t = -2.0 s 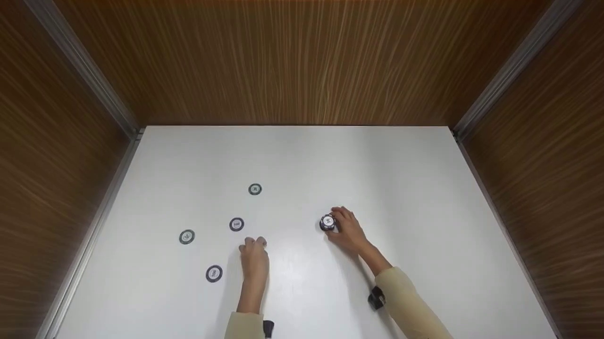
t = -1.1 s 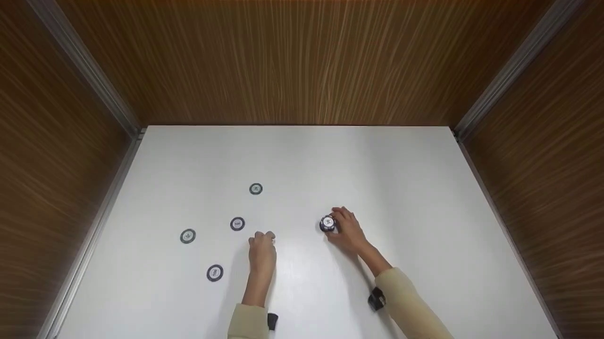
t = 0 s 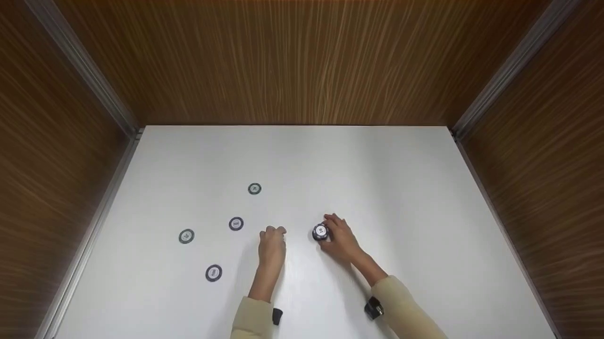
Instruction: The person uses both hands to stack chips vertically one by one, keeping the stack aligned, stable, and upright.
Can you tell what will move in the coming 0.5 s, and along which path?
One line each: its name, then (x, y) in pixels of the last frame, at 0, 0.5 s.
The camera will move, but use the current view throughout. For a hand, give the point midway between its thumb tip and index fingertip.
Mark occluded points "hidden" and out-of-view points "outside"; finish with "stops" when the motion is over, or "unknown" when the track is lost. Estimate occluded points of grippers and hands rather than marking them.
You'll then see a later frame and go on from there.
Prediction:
stack of dark poker chips: (321, 233) (307, 238)
right hand: (326, 232) (313, 236)

